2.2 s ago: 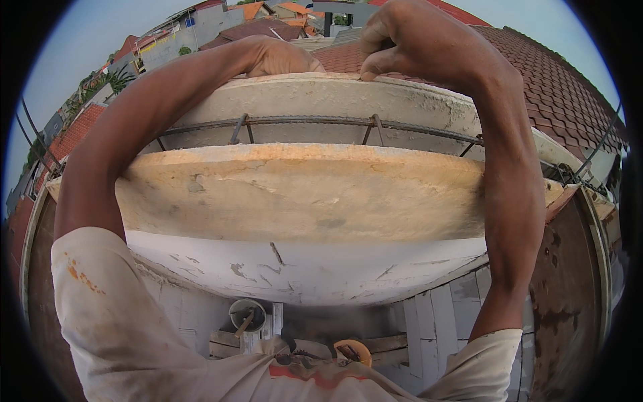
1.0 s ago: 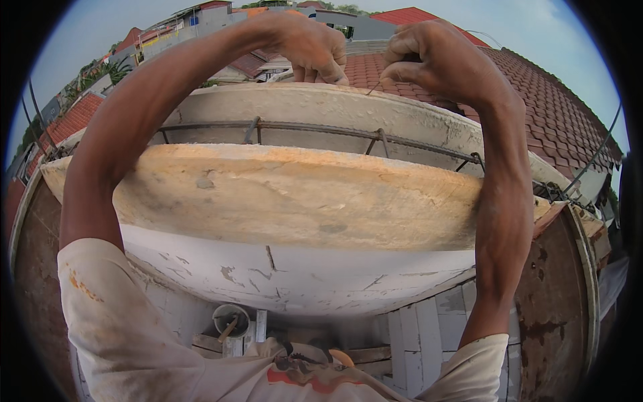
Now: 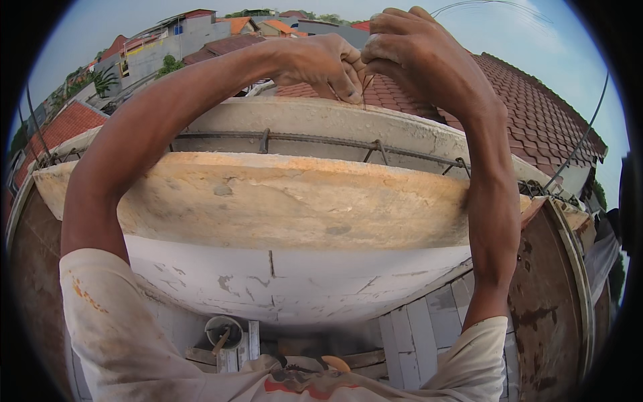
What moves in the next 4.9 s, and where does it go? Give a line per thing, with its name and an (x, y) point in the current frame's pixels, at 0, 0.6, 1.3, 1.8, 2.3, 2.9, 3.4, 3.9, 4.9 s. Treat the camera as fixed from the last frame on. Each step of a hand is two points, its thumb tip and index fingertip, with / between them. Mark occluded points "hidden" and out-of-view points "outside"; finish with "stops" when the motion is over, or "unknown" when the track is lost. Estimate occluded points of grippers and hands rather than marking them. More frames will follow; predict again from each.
thin tie wire: (371, 77) (384, 107) (373, 76) (512, 52) (548, 85) (530, 73) (407, 125) (407, 181) hidden
left hand: (356, 102)/(357, 87) (368, 98)/(368, 90) (367, 116)/(367, 105) (362, 119)/(367, 103) (347, 124)/(366, 86) (349, 128)/(366, 73) (331, 124)/(366, 74) (334, 195)/(361, 78) (328, 197)/(336, 135)
right hand: (374, 65)/(371, 52) (402, 98)/(396, 97) (382, 61)/(383, 68) (391, 79)/(400, 86) (388, 89)/(405, 100) (402, 115)/(420, 119) (438, 126)/(442, 133) (429, 210)/(405, 201) (384, 280)/(412, 241)

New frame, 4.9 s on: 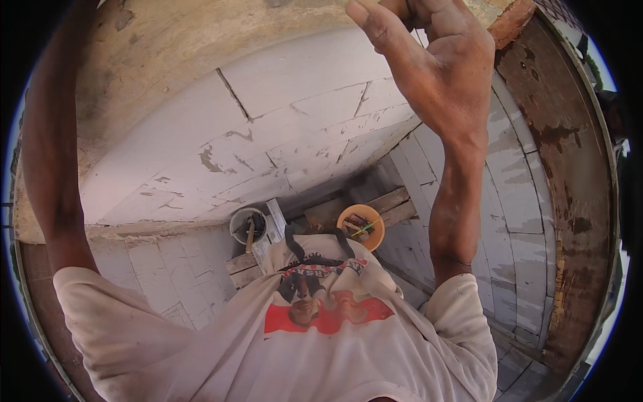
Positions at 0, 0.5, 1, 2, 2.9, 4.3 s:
left hand: outside (311, 221)/(314, 202) (291, 267)/(290, 246) (298, 261)/(295, 255) stops
right hand: (360, 21)/outside (387, 223)/(393, 216) (344, 262)/(343, 261) (351, 249)/(350, 250) (349, 235)/(357, 233) (348, 231)/(352, 233)

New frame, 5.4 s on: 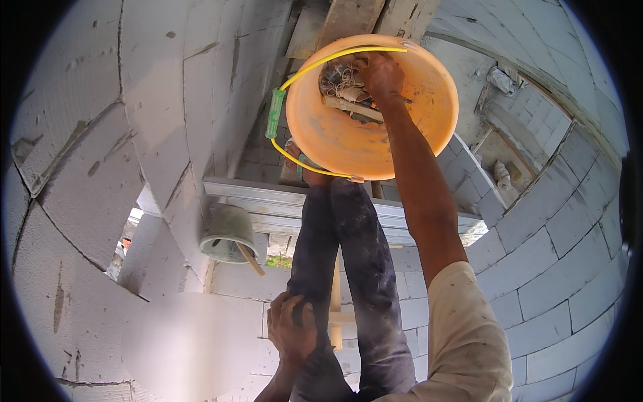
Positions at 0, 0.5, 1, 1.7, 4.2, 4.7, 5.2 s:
left hand: (307, 309)/(301, 299) (309, 304)/(302, 296) (306, 304)/(299, 296) (266, 269)/(255, 267) unknown
right hand: (359, 61)/(363, 56) (376, 79)/(382, 74) (364, 77)/(364, 68) (379, 81)/(379, 67) unknown

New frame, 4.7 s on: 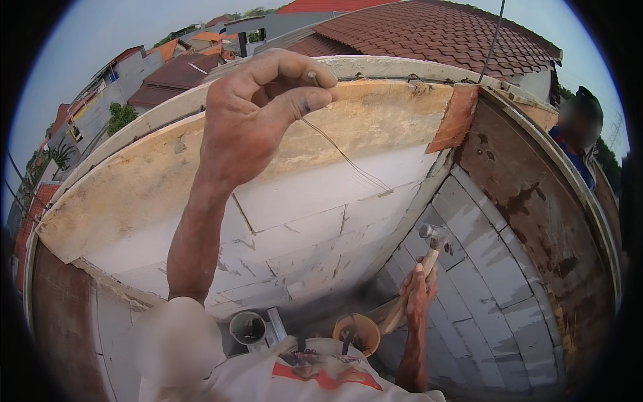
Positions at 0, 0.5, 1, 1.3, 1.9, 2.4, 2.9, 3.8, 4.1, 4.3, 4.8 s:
thin tie wire: (337, 149) (337, 149) (337, 149) (337, 149) (337, 149) (337, 149) (337, 149) (337, 149) (315, 128) (310, 87) (343, 86)
claw hammer with wooden handle: (420, 275) (461, 115) (406, 30) (457, 49) (411, 20) (496, 66) (521, 111) (485, 85) (478, 86) stops
small metal nail: (315, 81) (331, 72) (334, 74) (334, 75) stops
left hand: (318, 112)/(323, 97) (333, 68)/(331, 66) (335, 74)/(330, 72) (336, 75)/(329, 75) (338, 79)/(332, 74) (324, 69)/(314, 54) (276, 139)/(256, 53) (282, 130)/(260, 58) (281, 128)/(260, 59) (282, 126)/(262, 53) (286, 124)/(264, 51)
right hand: (418, 268)/(418, 265) (452, 125)/(465, 86) (404, 46)/(406, 10) (406, 25)/(414, 9) (419, 41)/(413, 10) (485, 67)/(484, 37) (508, 113)/(509, 90) (462, 84)/(455, 58) (329, 108)/(335, 117) (331, 85)/(330, 93) (376, 87)/(365, 81)

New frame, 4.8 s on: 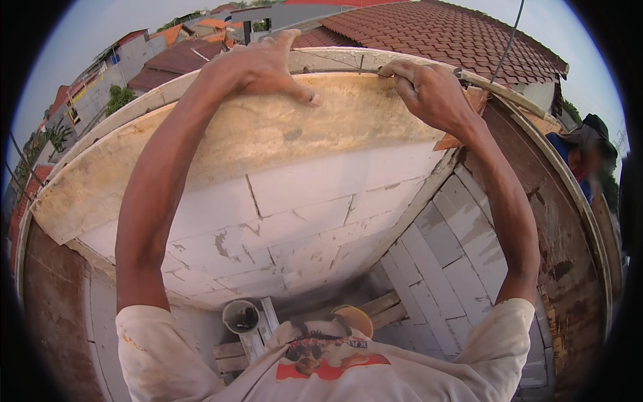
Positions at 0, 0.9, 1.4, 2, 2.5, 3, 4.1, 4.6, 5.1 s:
thin tie wire: (374, 71) (379, 85) (349, 66) (357, 67) (346, 66) (347, 65) (344, 65) (327, 62) (333, 67)
left hand: (308, 105)/(289, 31) (333, 97)/(304, 41) (334, 96)/(302, 46) (341, 101)/(305, 28) (340, 102)/(309, 27) (340, 103)/(310, 25) (342, 98)/(308, 23) (292, 2)/outside outside
right hand: (402, 78)/(390, 71) (396, 101)/(386, 92) (374, 102)/(372, 98) (362, 55)/(370, 59) (357, 51)/(354, 51) (354, 57)/(365, 54) (355, 44)/(352, 46) (364, 63)/(364, 64) (329, 56)/(324, 34)

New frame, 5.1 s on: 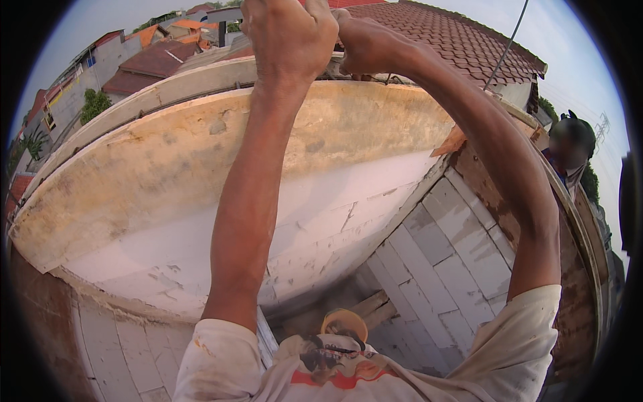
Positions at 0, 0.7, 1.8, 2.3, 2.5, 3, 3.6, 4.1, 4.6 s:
left hand: outside outside (356, 65)/(360, 59) (356, 73)/(342, 70) (357, 71)/(340, 68) (376, 101)/(382, 80) (302, 347)/(301, 338) (317, 315)/(322, 307) (377, 188)/(386, 183)
right hand: (346, 62)/(340, 38) (340, 71)/(338, 68) (425, 228)/(423, 229) (352, 355)/(354, 354) (348, 359)/(350, 359) (348, 350)/(346, 351) (358, 368)/(356, 367) (334, 389)/(332, 389) (373, 377)/(371, 377)

